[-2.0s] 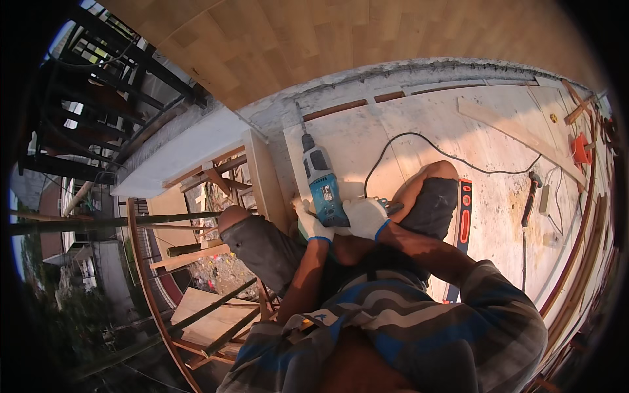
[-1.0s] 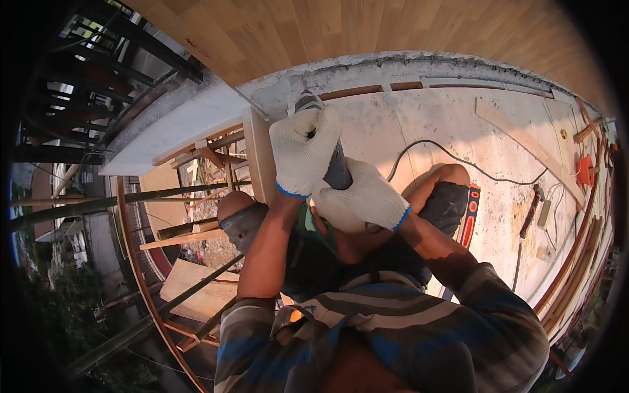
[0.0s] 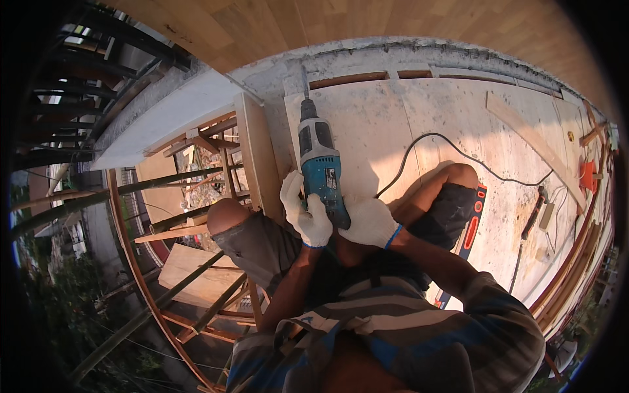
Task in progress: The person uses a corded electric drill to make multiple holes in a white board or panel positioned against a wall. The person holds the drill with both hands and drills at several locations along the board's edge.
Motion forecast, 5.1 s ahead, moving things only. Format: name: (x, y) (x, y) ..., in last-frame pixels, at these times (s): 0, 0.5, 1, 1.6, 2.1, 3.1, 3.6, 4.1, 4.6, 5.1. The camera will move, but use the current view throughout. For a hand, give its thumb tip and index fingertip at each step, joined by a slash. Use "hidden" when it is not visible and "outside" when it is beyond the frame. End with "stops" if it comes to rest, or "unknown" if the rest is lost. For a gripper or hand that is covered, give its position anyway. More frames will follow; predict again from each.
teal and grey corded electric drill: (320, 165) (312, 173) (309, 172) (310, 171) (328, 166) (337, 162) (339, 162) (331, 166) (342, 165) (333, 162)
left hand: (310, 195)/(298, 175) (277, 196)/(289, 194) (276, 196)/(289, 192) (280, 193)/(291, 190) (301, 183)/(319, 181) (315, 177)/(335, 181) (325, 171)/(340, 177) (317, 174)/(331, 184) (324, 180)/(339, 181) (309, 172)/(319, 163)
right hand: (337, 222)/(347, 209) (330, 228)/(336, 213) (328, 225)/(332, 213) (328, 225)/(333, 212) (352, 214)/(355, 201) (365, 207)/(364, 191) (361, 213)/(369, 202) (345, 220)/(356, 202) (373, 225)/(376, 205) (356, 221)/(359, 193)

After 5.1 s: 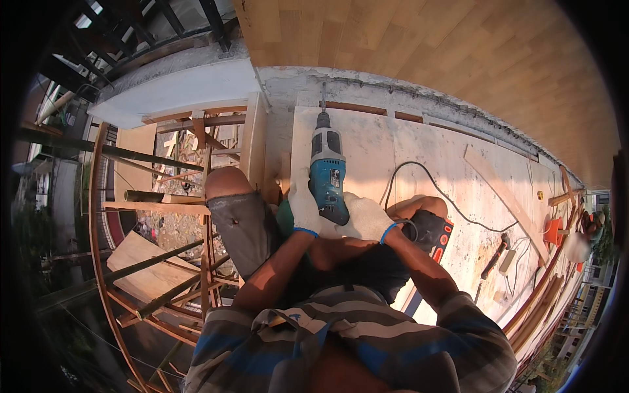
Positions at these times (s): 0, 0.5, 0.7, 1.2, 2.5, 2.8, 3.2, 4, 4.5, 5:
teal and grey corded electric drill: (327, 169) (352, 131) (361, 124) (363, 151) (397, 154) (396, 152) (396, 153) (394, 153) (396, 157) (344, 173)
left hand: (305, 172)/(313, 168) (407, 153)/(395, 156) (432, 132)/(420, 135) (426, 169)/(409, 178) (293, 166)/(262, 176) (298, 170)/(263, 177) (301, 170)/(263, 177) (309, 173)/(268, 178) (311, 161)/(282, 158) (325, 174)/(344, 177)
right hand: (337, 226)/(344, 202) (359, 203)/(362, 202) (370, 189)/(375, 190) (357, 216)/(363, 201) (416, 183)/(407, 180) (413, 183)/(402, 180) (415, 182)/(404, 179) (418, 183)/(406, 180) (409, 188)/(395, 177) (342, 224)/(349, 206)

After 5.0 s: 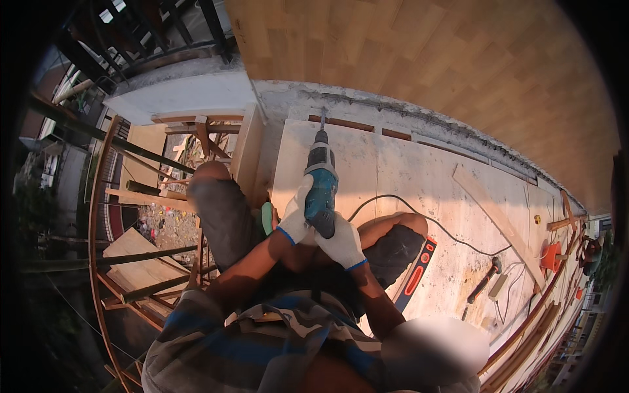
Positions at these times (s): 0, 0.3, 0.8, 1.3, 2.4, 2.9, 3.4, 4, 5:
teal and grey corded electric drill: (321, 181) (318, 174) (324, 186) (327, 186) (322, 112) (368, 126) (390, 131) (318, 142) (239, 130)
left hand: (303, 180)/(322, 185) (304, 183)/(312, 184) (318, 204)/(328, 205) (325, 198)/(333, 199) (389, 99)/(378, 123) (444, 142)/(429, 141) (450, 151)/(445, 147) (332, 91)/(324, 119) (209, 107)/(219, 117)
right hand: (314, 228)/(324, 212) (315, 224)/(322, 205) (335, 235)/(340, 223) (340, 236)/(345, 213) (344, 156)/(346, 160) (387, 159)/(379, 164) (422, 163)/(404, 154) (293, 157)/(299, 164) (209, 168)/(227, 161)

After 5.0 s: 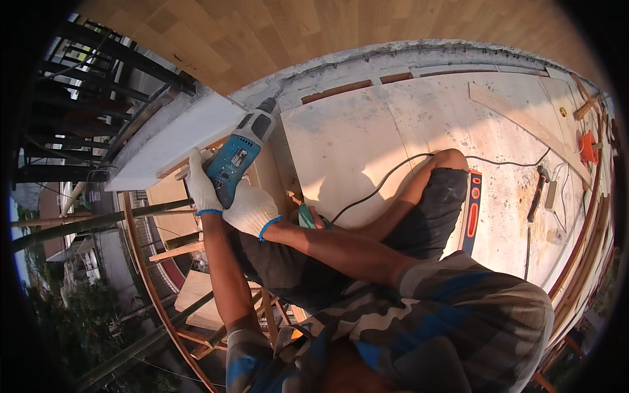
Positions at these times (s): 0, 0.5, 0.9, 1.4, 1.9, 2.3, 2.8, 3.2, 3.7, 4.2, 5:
teal and grey corded electric drill: (239, 152) (327, 157) (376, 108) (351, 146) (324, 167) (325, 166) (345, 164) (342, 158) (343, 155) (333, 138) (331, 142)
left hand: (198, 148)/(213, 150) (364, 57)/(348, 86) (434, 115)/(431, 107) (363, 144)/(347, 138) (311, 189)/(321, 185) (311, 185)/(322, 180) (343, 173)/(354, 167) (342, 167)/(352, 160) (344, 165)/(353, 159) (340, 133)/(351, 136) (321, 137)/(342, 131)
right hand: (229, 204)/(242, 187) (322, 141)/(320, 144) (411, 134)/(396, 127) (362, 189)/(365, 174) (336, 215)/(344, 201) (340, 213)/(346, 198) (369, 211)/(373, 186) (361, 204)/(372, 181) (376, 199)/(377, 181) (367, 188)/(368, 168) (363, 193)/(369, 179)

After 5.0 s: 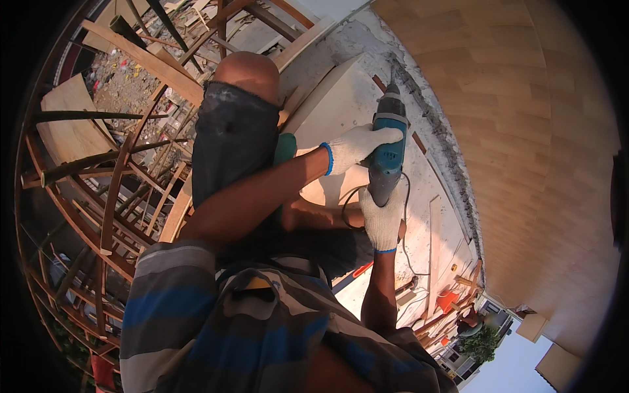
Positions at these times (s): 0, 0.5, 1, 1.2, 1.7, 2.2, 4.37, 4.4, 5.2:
teal and grey corded electric drill: (389, 138) (388, 136) (372, 123) (374, 122) (379, 128) (372, 143) (349, 141) (350, 142) (365, 136)
left hand: (401, 133)/(395, 139) (393, 129)/(398, 138) (374, 104)/(379, 111) (377, 105)/(381, 113) (388, 104)/(392, 120) (379, 123)/(384, 137) (355, 110)/(366, 128) (355, 114)/(365, 132) (367, 104)/(376, 122)
right hand: (362, 189)/(372, 185) (373, 192)/(388, 175) (352, 168)/(368, 156) (352, 167)/(367, 159) (353, 174)/(365, 166) (348, 198)/(363, 178) (320, 182)/(342, 165) (320, 185)/(342, 168) (338, 182)/(357, 166)

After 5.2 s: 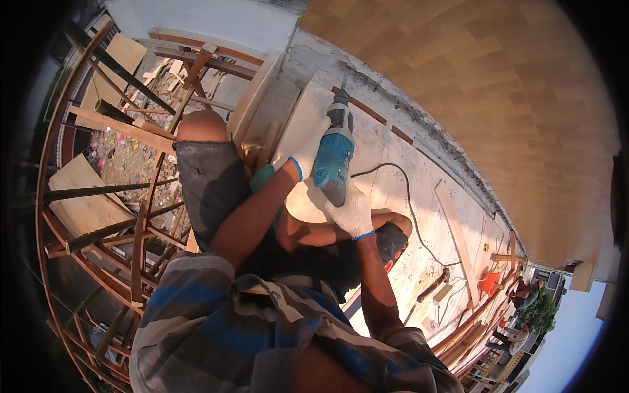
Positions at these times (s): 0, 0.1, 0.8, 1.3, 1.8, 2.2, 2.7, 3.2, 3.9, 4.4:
teal and grey corded electric drill: (335, 145) (332, 145) (326, 141) (324, 150) (309, 144) (337, 152) (323, 148) (313, 159) stops
left hand: (326, 116)/(344, 129) (323, 115)/(341, 128) (319, 122)/(339, 133) (314, 123)/(331, 133) (301, 107)/(321, 115) (332, 127)/(342, 140) (315, 131)/(334, 147) (312, 150)/(312, 161) (307, 155)/(299, 166) (307, 156)/(300, 163)
right hand: (321, 195)/(337, 175) (326, 195)/(337, 173) (306, 190)/(326, 169) (307, 200)/(330, 174) (290, 190)/(309, 169) (324, 205)/(333, 192) (306, 196)/(321, 180) (307, 203)/(317, 186) (319, 192)/(322, 191) (319, 194)/(320, 185)

